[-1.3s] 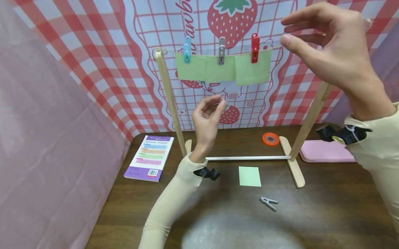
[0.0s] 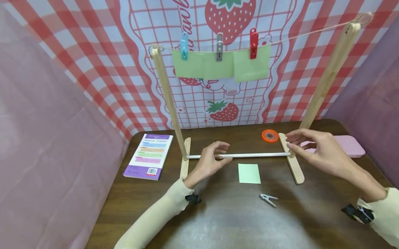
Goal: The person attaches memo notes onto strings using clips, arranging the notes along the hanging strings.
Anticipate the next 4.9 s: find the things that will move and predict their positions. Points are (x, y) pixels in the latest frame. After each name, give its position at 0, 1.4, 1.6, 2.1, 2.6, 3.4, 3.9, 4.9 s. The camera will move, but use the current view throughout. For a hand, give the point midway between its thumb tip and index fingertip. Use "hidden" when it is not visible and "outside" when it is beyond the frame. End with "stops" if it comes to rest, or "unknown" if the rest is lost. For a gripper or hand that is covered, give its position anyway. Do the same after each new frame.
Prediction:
light green memo note: (249, 174) (249, 174) (250, 173) (251, 173) (250, 174) (250, 177) (250, 179) (255, 158)
gray plastic clothespin: (268, 199) (268, 199) (268, 199) (268, 199) (269, 198) (269, 194) (271, 188) (281, 155)
left hand: (231, 152) (244, 166) (244, 167) (245, 170) (245, 172) (245, 173) (242, 172) (243, 158)
right hand: (286, 144) (266, 202) (266, 203) (269, 203) (271, 204) (271, 195) (272, 187) (282, 155)

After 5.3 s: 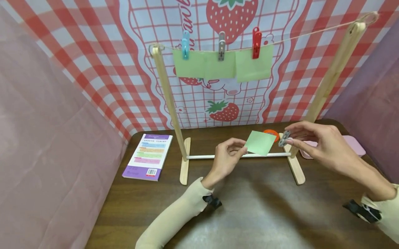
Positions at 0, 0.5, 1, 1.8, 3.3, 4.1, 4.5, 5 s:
light green memo note: (260, 143) (265, 124) (277, 102) (287, 74) (290, 60) (292, 59) (289, 59) (292, 61)
gray plastic clothespin: (284, 138) (287, 113) (295, 81) (304, 41) (298, 32) (299, 35) stops
left hand: (247, 145) (251, 129) (259, 111) (266, 89) (269, 77) (271, 75) (270, 76) (268, 79)
right hand: (286, 138) (289, 109) (297, 76) (309, 27) (298, 11) (297, 19) (297, 20) (303, 13)

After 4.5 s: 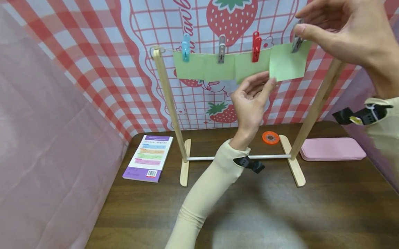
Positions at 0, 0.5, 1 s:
left hand: (270, 78) (268, 81) (262, 87)
right hand: (296, 23) (302, 16) (315, 14)

